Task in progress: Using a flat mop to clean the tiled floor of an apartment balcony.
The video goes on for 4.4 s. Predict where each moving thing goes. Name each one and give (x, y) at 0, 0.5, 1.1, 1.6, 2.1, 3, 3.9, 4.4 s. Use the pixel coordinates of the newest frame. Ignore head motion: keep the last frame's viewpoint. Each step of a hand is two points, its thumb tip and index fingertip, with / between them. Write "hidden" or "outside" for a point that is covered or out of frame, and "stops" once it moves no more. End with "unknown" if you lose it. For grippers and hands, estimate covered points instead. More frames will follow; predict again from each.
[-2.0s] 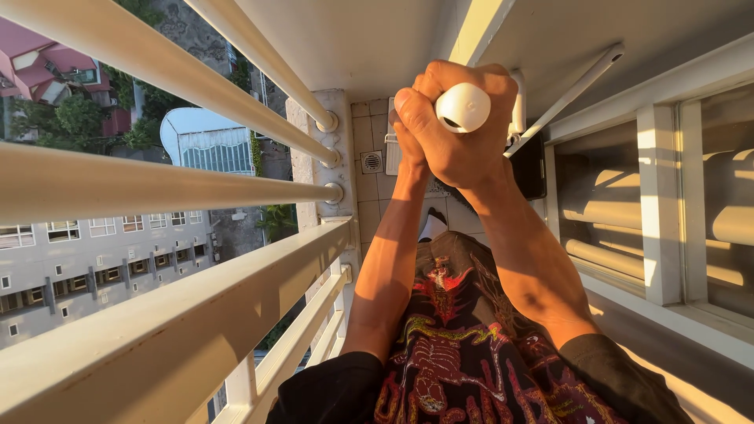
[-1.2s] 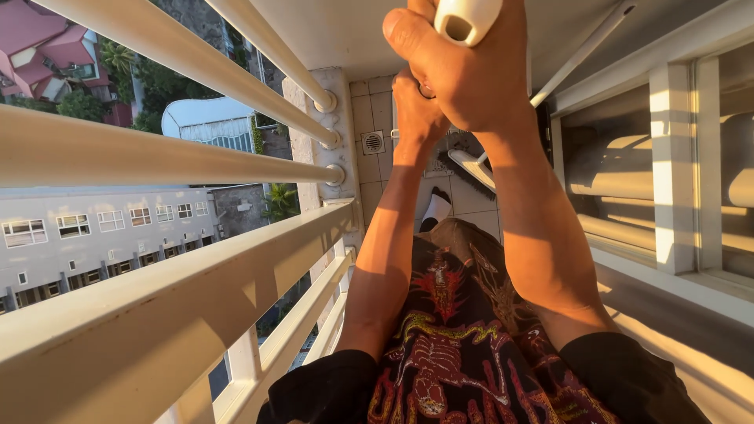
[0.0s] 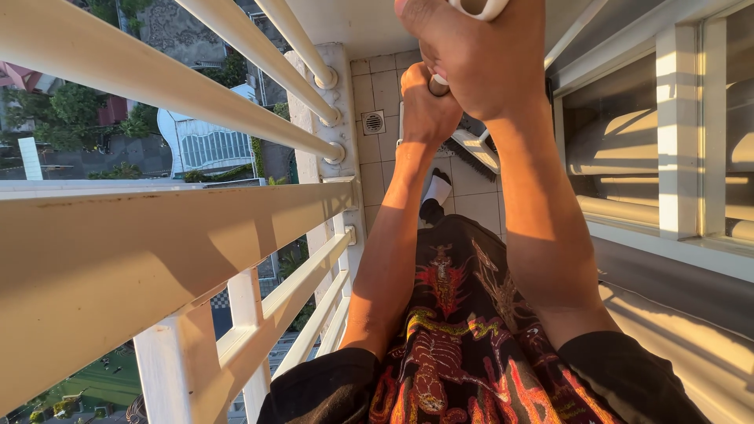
white flat mop with metal pole: (438, 85) (451, 76) (455, 35) (461, 4) (471, 5) (460, 51) (463, 83) (465, 60)
left hand: (466, 76)/(443, 78) (477, 71)/(463, 73) (475, 34)/(453, 53) (476, 4)/(460, 28) (481, 10)/(465, 36) (475, 47)/(469, 54) (482, 70)/(470, 77) (483, 53)/(465, 67)
right hand: outside/(417, 22) outside/(473, 3) outside outside outside outside (466, 6)/(484, 13) outside/(500, 6)

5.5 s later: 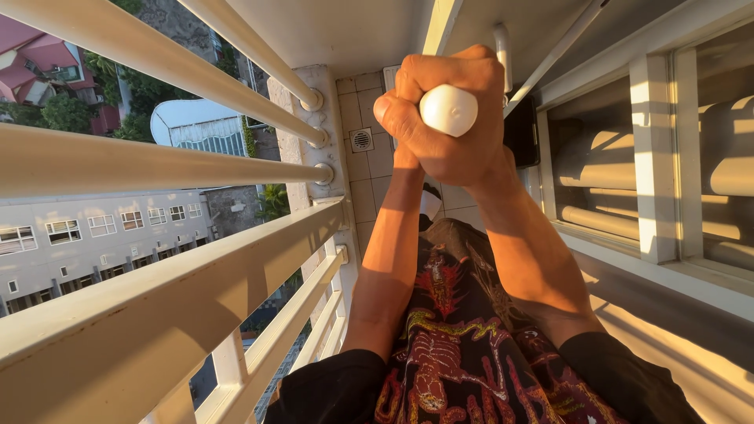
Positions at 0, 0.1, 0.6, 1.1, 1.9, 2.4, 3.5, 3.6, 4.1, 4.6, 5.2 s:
white flat mop with metal pole: (445, 112) (447, 110) (473, 104) (450, 126) (416, 145) (418, 187) (469, 257) (473, 264) (480, 308) (469, 330) (456, 384)
left hand: (438, 81)/(440, 84) (440, 81)/(436, 83) (451, 96)/(438, 100) (437, 101)/(429, 99) (417, 137)/(402, 138) (413, 172)/(406, 170) (464, 202)/(464, 201) (469, 212)/(468, 207) (470, 240)/(466, 243) (461, 252)/(450, 252) (460, 293)/(445, 296)
right hand: (390, 103)/(428, 127) (387, 100)/(426, 130) (421, 69)/(444, 105) (389, 127)/(431, 141) (348, 184)/(400, 190) (340, 235)/(383, 241) (494, 323)/(517, 302) (491, 323)/(515, 303) (506, 406)/(528, 376) outside/(523, 415) outside

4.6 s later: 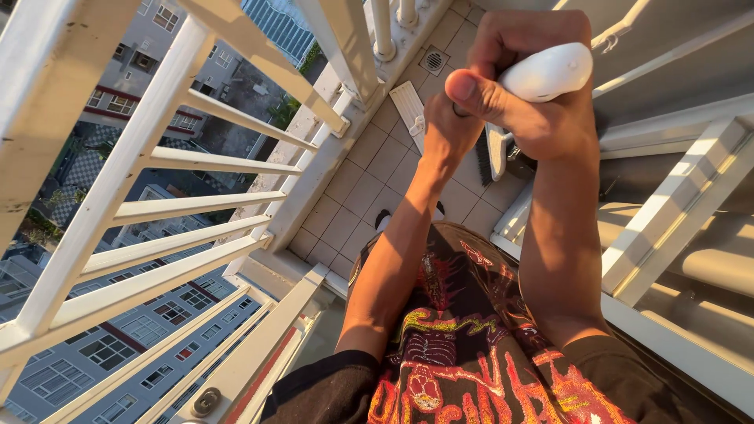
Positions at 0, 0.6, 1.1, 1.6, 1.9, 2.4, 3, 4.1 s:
white flat mop with metal pole: (459, 108) (412, 136) (389, 142) (414, 141) (425, 133) (451, 117) (465, 120) (482, 110)
left hand: (485, 94)/(473, 93) (455, 124)/(438, 123) (431, 123)/(420, 116) (435, 121)/(421, 133) (440, 115)/(431, 125) (457, 110)/(451, 114) (460, 121)/(451, 116) (475, 96)/(469, 107)
right hand: (452, 86)/(495, 97) (371, 165)/(413, 147) (352, 162)/(389, 135) (405, 145)/(431, 117) (448, 113)/(455, 84) (514, 56)/(516, 34) (554, 45)/(554, 30) (559, 24)/(597, 40)

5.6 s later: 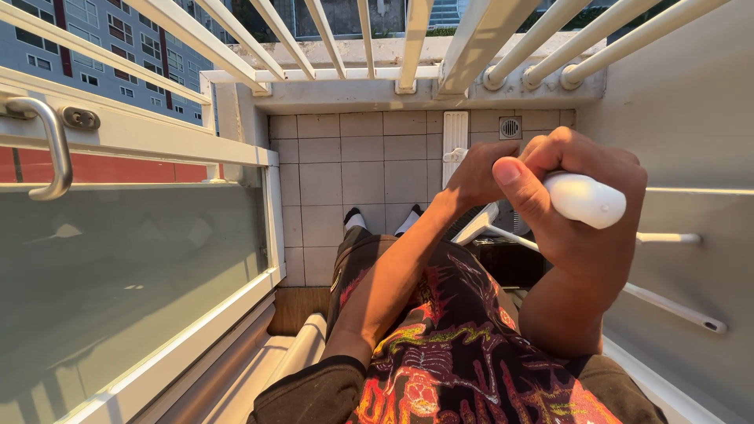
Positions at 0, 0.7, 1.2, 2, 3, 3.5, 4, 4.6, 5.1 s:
white flat mop with metal pole: (524, 172) (448, 179) (402, 185) (345, 187) (347, 187) (392, 187) (440, 186) (490, 188) (506, 191)
left hand: (528, 175)/(516, 161) (476, 181)/(466, 175) (440, 181)/(428, 178) (389, 184)/(386, 181) (380, 181)/(376, 181) (410, 187)/(413, 181) (453, 191)/(456, 177) (499, 185)/(504, 173) (517, 186)/(520, 175)
right hand: (498, 164)/(531, 183) (401, 194)/(432, 189) (355, 191)/(398, 199) (262, 203)/(320, 201) (336, 184)/(355, 207) (425, 189)/(437, 223) (499, 187)/(519, 233) (553, 199)/(556, 217) (551, 210)/(564, 223)

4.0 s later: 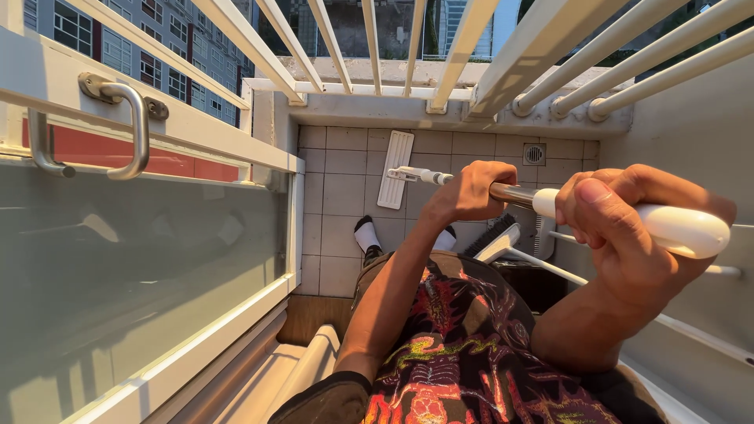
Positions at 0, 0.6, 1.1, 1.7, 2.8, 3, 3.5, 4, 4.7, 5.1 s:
white flat mop with metal pole: (504, 193) (554, 198) (569, 202) (574, 199) (504, 216) (492, 218) (438, 191) (407, 199) (388, 200) (380, 199)
left hand: (502, 203)/(505, 190) (548, 200)/(554, 189) (566, 203)/(570, 192) (576, 200)/(577, 187) (507, 201)/(508, 191) (498, 201)/(498, 190) (470, 201)/(471, 187) (444, 204)/(446, 193) (417, 207)/(416, 196) (410, 205)/(405, 198)
right hand: (602, 185)/(617, 231) (651, 201)/(649, 220) (648, 212)/(656, 226) (594, 202)/(620, 208) (441, 214)/(472, 210) (423, 215)/(452, 210) (388, 207)/(426, 203) (358, 213)/(393, 213) (354, 212)/(388, 221) (354, 205)/(384, 208)

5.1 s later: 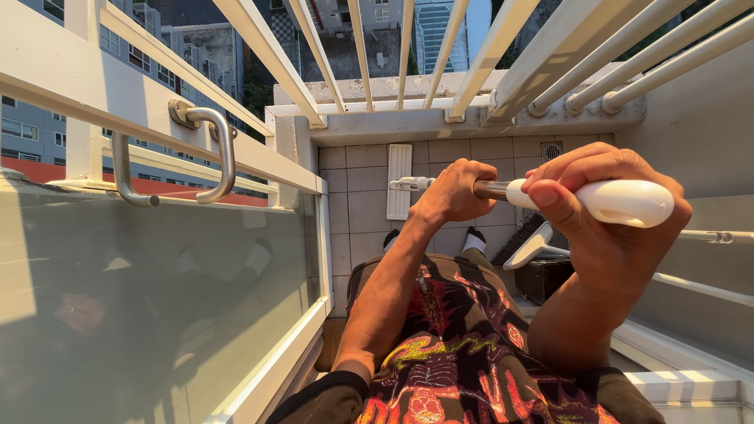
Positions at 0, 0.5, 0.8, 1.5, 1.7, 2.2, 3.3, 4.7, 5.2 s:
white flat mop with metal pole: (487, 190) (486, 186) (509, 178) (581, 168) (601, 162) (645, 157) (700, 156) (483, 158) (486, 162)
left hand: (489, 200)/(483, 193) (483, 192)/(474, 192) (501, 184)/(494, 184) (557, 178)/(559, 170) (573, 180)/(575, 169) (614, 166)/(620, 155) (634, 164)/(619, 161) (501, 158)/(496, 152) (478, 172)/(473, 165)
right hand: (531, 179)/(560, 180) (552, 165)/(565, 179) (624, 136)/(623, 158) (739, 108)/(731, 134) outside/(747, 140) outside outside (486, 139)/(509, 140) (464, 144)/(482, 143)

